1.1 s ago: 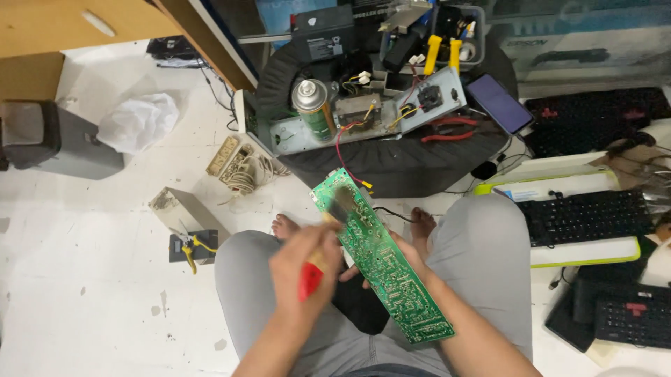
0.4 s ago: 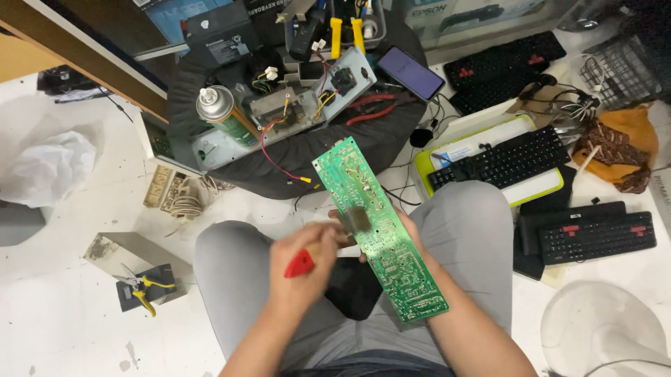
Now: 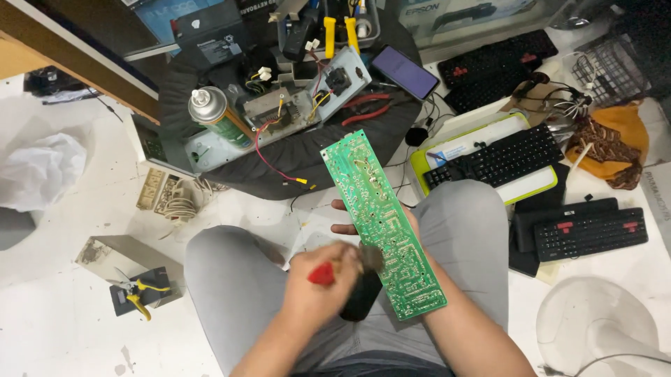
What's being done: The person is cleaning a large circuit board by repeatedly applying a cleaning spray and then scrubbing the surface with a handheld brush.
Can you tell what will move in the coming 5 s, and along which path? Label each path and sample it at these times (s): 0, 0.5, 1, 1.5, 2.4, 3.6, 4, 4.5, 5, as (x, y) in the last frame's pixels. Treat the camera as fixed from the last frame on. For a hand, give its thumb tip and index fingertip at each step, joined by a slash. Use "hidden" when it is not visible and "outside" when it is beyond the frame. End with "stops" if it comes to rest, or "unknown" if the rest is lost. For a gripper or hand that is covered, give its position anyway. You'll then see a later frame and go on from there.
green circuit board: (383, 224) (351, 238) (320, 254) (365, 212) (382, 230) (310, 264) (306, 272) (318, 266) (356, 222)
wooden brush with red handle tip: (344, 266) (273, 231) (280, 276) (233, 203) hidden (175, 160) (175, 160) (175, 160) (184, 156)
green spray can: (218, 117) (218, 117) (218, 117) (218, 117) (211, 123) (225, 305) (213, 279) (215, 272) (200, 147)
left hand: (352, 258)/(357, 266) (278, 225)/(276, 215) (278, 272)/(289, 265) (239, 207)/(231, 195) (228, 124)/(171, 99) (251, 286)/(225, 242) (232, 285)/(217, 232) (241, 268)/(219, 210) (218, 141)/(137, 113)
right hand: (374, 206)/(354, 190) (345, 209)/(314, 203) (319, 207)/(285, 214) (374, 174)/(339, 169) (427, 201)/(353, 194) (314, 230)/(275, 247) (307, 229)/(269, 262) (314, 224)/(277, 261) (379, 185)/(327, 201)

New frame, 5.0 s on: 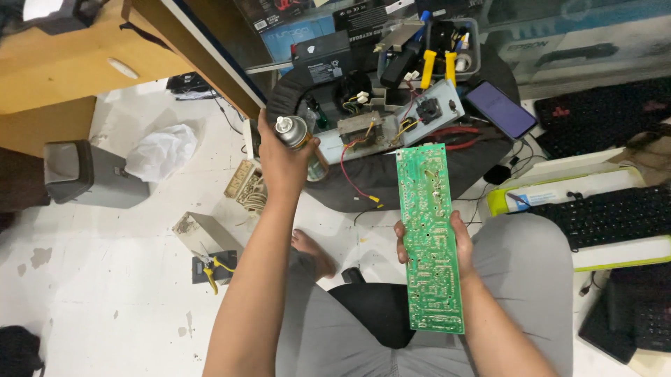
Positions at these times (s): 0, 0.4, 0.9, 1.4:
green circuit board: (430, 239) (437, 241) (436, 248) (417, 251)
wooden brush with red handle tip: (283, 150) (285, 149) (287, 148) (293, 205)
green spray can: (300, 145) (314, 134) stops
left hand: (315, 141)/(257, 109) (329, 140)/(284, 118) (298, 172)/(290, 145) (289, 228)/(283, 219)
right hand: (461, 206)/(404, 212) (470, 213)/(412, 224) (474, 216)/(411, 234) (450, 216)/(393, 230)

